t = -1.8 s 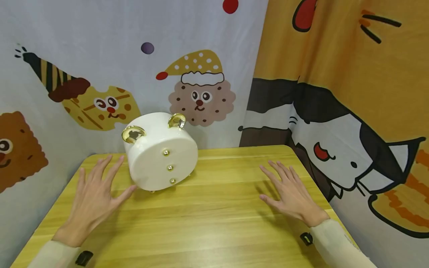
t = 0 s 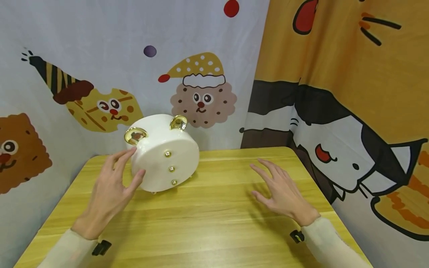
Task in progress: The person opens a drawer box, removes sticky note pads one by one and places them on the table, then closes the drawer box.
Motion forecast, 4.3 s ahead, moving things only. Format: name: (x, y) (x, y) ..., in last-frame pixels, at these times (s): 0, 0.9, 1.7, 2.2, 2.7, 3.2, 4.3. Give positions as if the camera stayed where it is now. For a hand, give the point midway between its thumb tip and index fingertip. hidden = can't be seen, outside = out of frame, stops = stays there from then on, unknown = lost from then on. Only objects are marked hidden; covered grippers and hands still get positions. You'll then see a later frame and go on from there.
left hand: (139, 161) (144, 158) (146, 154) stops
right hand: (253, 179) (240, 176) (226, 171) (216, 167) (203, 164) (197, 162) (176, 159)

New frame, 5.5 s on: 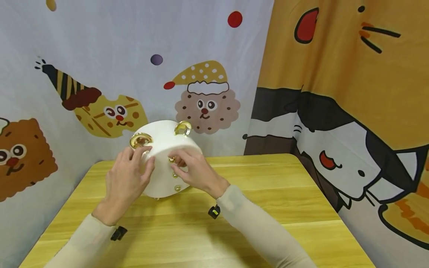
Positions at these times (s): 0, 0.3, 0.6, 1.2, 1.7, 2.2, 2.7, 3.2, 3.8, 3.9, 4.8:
white drawer with gold knob: (170, 158) (170, 158) (170, 158) (172, 158) (172, 160) (172, 162) (172, 163) (174, 165) (175, 167) (175, 167) (179, 172)
right hand: (170, 163) (169, 163) (169, 163) (171, 164) (172, 165) (173, 168) (174, 169) (176, 171) (179, 176) (179, 177) (183, 183)

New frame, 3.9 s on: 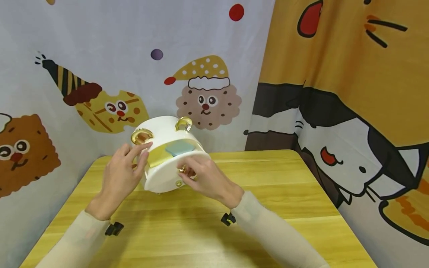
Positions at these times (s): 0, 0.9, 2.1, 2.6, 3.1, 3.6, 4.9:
white drawer with gold knob: (176, 164) (180, 168) (181, 173) stops
right hand: (180, 173) (183, 180) (187, 187) (188, 190) (190, 192) (189, 193) (198, 174)

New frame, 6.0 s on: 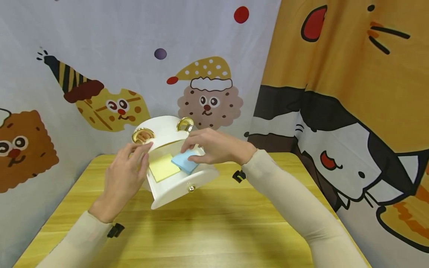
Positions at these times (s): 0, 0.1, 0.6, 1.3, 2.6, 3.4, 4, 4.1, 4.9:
blue sticky note pad: (186, 161) (186, 161) (186, 161) (186, 162) (187, 161) (190, 154) (195, 151) (195, 150) (212, 149)
right hand: (187, 158) (186, 159) (183, 163) (183, 168) (182, 168) (183, 157) (187, 154) (189, 153) (205, 151)

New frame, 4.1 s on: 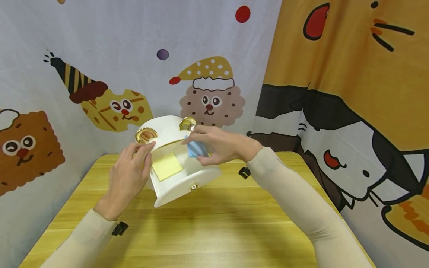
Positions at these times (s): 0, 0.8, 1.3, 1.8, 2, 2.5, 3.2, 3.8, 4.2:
blue sticky note pad: (197, 149) (213, 148) (223, 148) (230, 150) (233, 152) (238, 154) (243, 154) (244, 157) (245, 160)
right hand: (191, 152) (207, 150) (217, 150) (224, 152) (227, 153) (233, 154) (239, 153) (242, 154) (244, 156)

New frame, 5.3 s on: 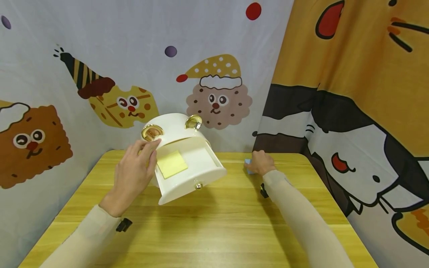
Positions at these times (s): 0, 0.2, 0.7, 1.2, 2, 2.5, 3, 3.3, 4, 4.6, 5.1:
right hand: (251, 165) (250, 166) (250, 166) (250, 166) (252, 166) (252, 159) (250, 152) (248, 149) (241, 144) (234, 143) (228, 141)

